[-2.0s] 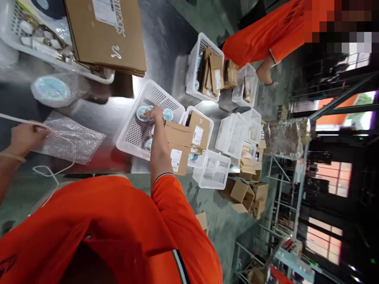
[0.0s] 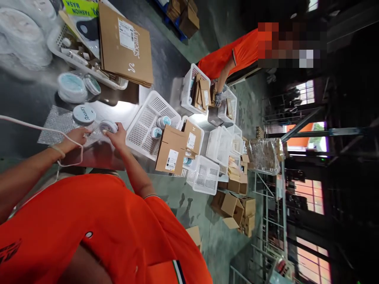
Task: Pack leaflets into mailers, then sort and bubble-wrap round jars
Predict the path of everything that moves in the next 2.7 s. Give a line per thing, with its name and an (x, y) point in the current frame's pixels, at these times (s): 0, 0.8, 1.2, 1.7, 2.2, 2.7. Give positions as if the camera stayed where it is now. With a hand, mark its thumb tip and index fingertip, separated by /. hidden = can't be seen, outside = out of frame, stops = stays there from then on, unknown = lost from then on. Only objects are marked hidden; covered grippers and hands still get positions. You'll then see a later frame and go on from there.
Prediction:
stack of round white jars with blue labels: (108, 127) (107, 95) (107, 96) (104, 96) (110, 110) (104, 130)
clear bubble-wrap pouch: (64, 128) (71, 130) (72, 131) (71, 131) (70, 130) (66, 126)
right hand: (103, 130)/(110, 126) (106, 86)/(105, 93) (104, 93)/(105, 92) (106, 90)/(107, 96) (104, 114)/(112, 103) (96, 132)/(112, 122)

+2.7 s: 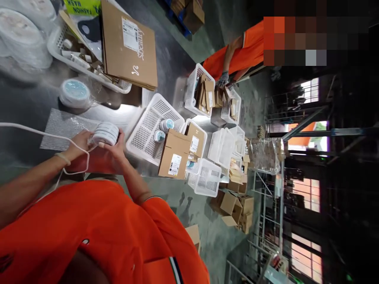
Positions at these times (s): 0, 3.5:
stack of round white jars with blue labels: (106, 134) (105, 113)
clear bubble-wrap pouch: (68, 130) (111, 110)
left hand: (93, 142)/(93, 137) (162, 128)/(160, 126)
right hand: (99, 138)/(115, 127) (141, 149)/(142, 144)

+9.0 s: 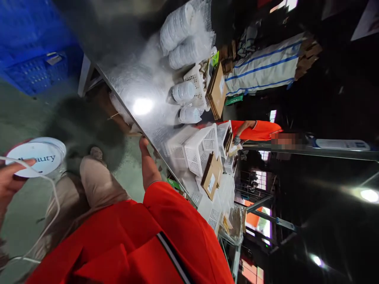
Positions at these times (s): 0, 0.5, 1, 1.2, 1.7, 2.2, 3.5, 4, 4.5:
stack of round white jars with blue labels: hidden hidden (149, 111) (166, 128) (170, 142) (175, 141) (167, 134) (160, 128) (163, 121)
clear bubble-wrap pouch: hidden (110, 157) (165, 123) (173, 106) (162, 113) (156, 109) (152, 112) (152, 110) (156, 108)

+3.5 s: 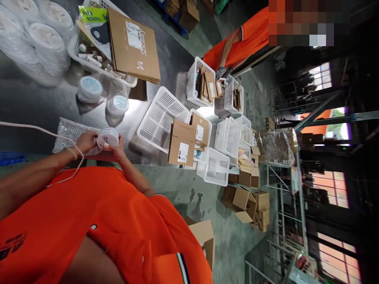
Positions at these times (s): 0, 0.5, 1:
stack of round white jars with blue labels: (108, 140) (99, 139) (93, 135)
left hand: (99, 142)/(98, 141) (92, 144)/(93, 128) (88, 139)/(89, 127)
right hand: (102, 141)/(114, 133) (98, 149)/(105, 133) (92, 142)/(97, 125)

